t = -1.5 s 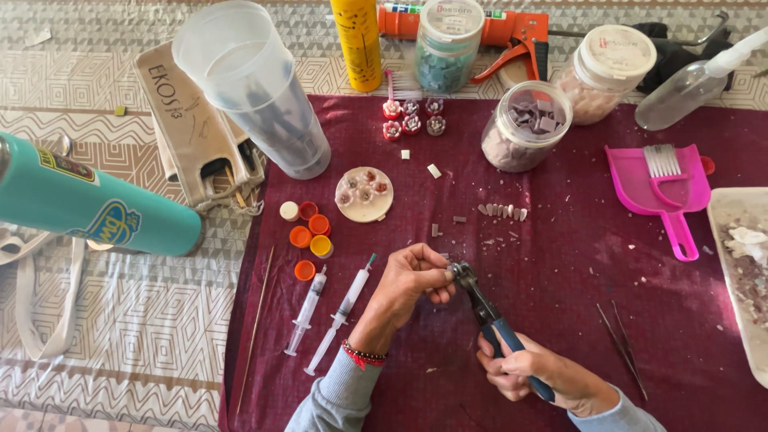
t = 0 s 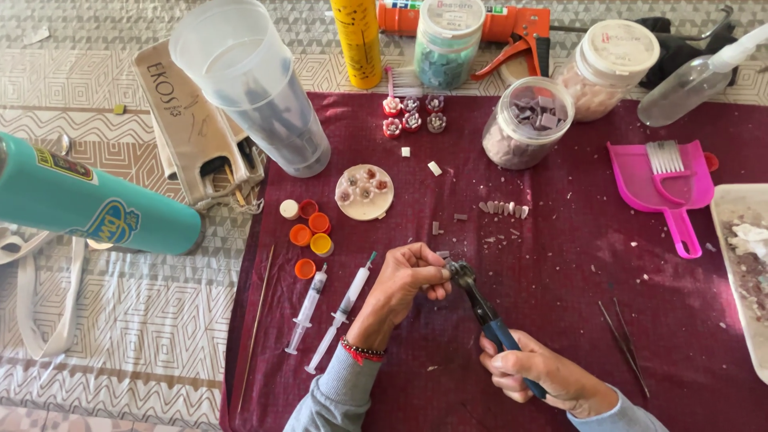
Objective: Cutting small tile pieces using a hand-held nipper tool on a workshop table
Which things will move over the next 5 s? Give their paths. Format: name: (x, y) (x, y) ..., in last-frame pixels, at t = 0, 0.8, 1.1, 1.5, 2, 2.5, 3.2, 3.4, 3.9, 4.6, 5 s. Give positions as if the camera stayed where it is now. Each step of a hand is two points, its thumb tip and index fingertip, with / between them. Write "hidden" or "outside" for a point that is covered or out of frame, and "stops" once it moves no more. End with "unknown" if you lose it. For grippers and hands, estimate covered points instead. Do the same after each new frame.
blue-handled tile nipper: (491, 320) (489, 320) (503, 306) (503, 304) (503, 306) (501, 310) (493, 319) stops
small tapered purple tile piece: (449, 270) (453, 273) (457, 262) (446, 252) (456, 253) (454, 259) (453, 268) stops
left hand: (450, 275)/(441, 269) (454, 278)/(446, 271) (459, 268)/(454, 256) (437, 251)/(454, 252) (449, 258)/(453, 249) (449, 264)/(448, 258) (448, 269)/(449, 266) (447, 273)/(445, 269) (440, 278)/(442, 274) (441, 274)/(442, 273) (443, 272)/(443, 272)
right hand: (490, 365)/(499, 358) (489, 363)/(495, 357) (507, 351)/(499, 343) (511, 347)/(498, 340) (510, 352)/(497, 344) (510, 359)/(495, 346) (507, 374)/(491, 357) (506, 375)/(489, 358) (493, 374)/(490, 361) (495, 366)/(497, 360) (510, 376)/(490, 360)

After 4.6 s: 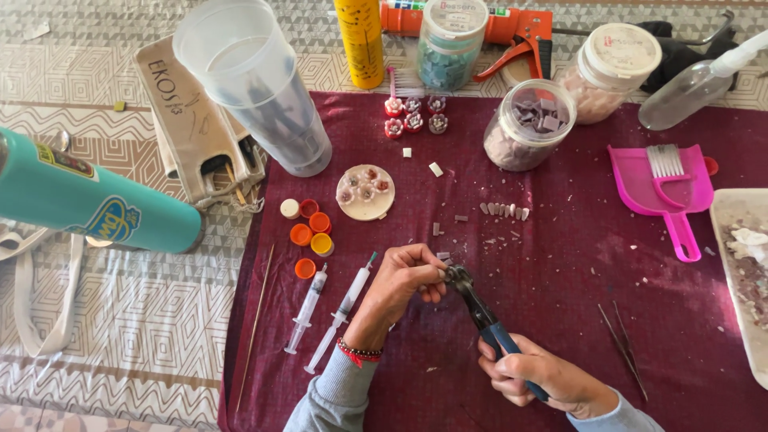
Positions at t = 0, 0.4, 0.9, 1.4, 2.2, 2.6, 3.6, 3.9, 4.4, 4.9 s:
blue-handled tile nipper: (490, 325) (490, 323) (491, 323) (511, 308) (559, 285) (578, 284) (552, 300) (553, 297) (548, 298) (575, 293)
small tapered purple tile piece: (446, 272) (449, 273) (449, 272) (448, 265) (485, 207) (486, 207) (479, 213) stops
left hand: (441, 275)/(442, 274) (443, 274)/(443, 274) (445, 272)/(442, 273) (440, 266)/(452, 265) (476, 210)/(483, 206) (472, 210)/(480, 207) (412, 260)/(413, 263) (438, 271)/(430, 274) (410, 266)/(433, 256) (435, 271)/(451, 250)
right hand: (494, 367)/(496, 362) (509, 378)/(489, 361) (497, 371)/(494, 360) (520, 354)/(506, 343) (534, 324)/(531, 311) (548, 320)/(544, 305) (526, 348)/(521, 327) (528, 348)/(522, 322) (525, 348)/(517, 325) (543, 338)/(538, 311)

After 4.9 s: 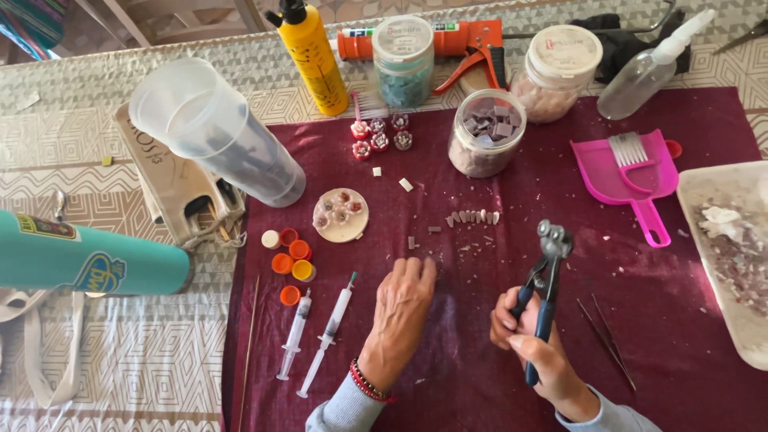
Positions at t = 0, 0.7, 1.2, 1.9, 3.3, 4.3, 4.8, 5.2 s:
blue-handled tile nipper: (541, 292) (492, 304) (484, 310) (477, 318) stops
small purple tile piece: (423, 263) (429, 255) (430, 260) (437, 273) (436, 275) (435, 275) (436, 276) (429, 275)
left hand: (413, 283)/(427, 261) (420, 258)/(424, 249) (426, 268)/(427, 260) (434, 278)/(427, 272) (435, 275)/(426, 274) (432, 278)/(427, 274) (433, 278)/(428, 275) (421, 273)/(429, 269)
right hand: (514, 339)/(510, 313) (504, 352)/(485, 342) (498, 359)/(479, 346) (492, 372)/(472, 359) (492, 371)/(473, 357) (489, 368)/(477, 357) (485, 369)/(476, 358) (495, 366)/(477, 356)

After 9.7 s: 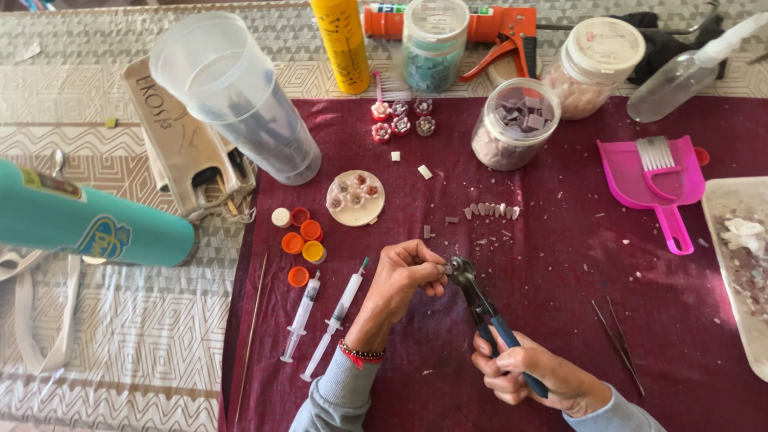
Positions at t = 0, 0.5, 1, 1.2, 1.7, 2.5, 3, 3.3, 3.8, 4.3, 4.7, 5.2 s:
right hand: (495, 367)/(489, 354) (510, 354)/(491, 345) (508, 363)/(492, 351) (504, 367)/(490, 351) (498, 364)/(491, 352) (490, 360)/(488, 351) (506, 369)/(490, 354) (502, 367)/(491, 354) (512, 367)/(485, 356) (508, 368)/(490, 356) (499, 365)/(491, 354) (516, 368)/(492, 359)

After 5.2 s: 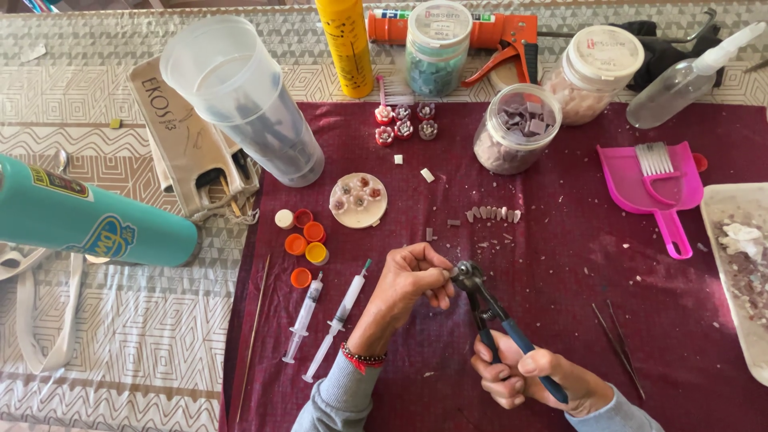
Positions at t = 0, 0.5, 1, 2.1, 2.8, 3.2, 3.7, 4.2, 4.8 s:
right hand: (518, 369)/(493, 361) (511, 372)/(495, 360) (517, 364)/(495, 352) (514, 379)/(495, 365) (518, 372)/(491, 366) (521, 373)/(489, 366) (524, 372)/(480, 370) (513, 376)/(493, 365) (505, 381)/(491, 365)

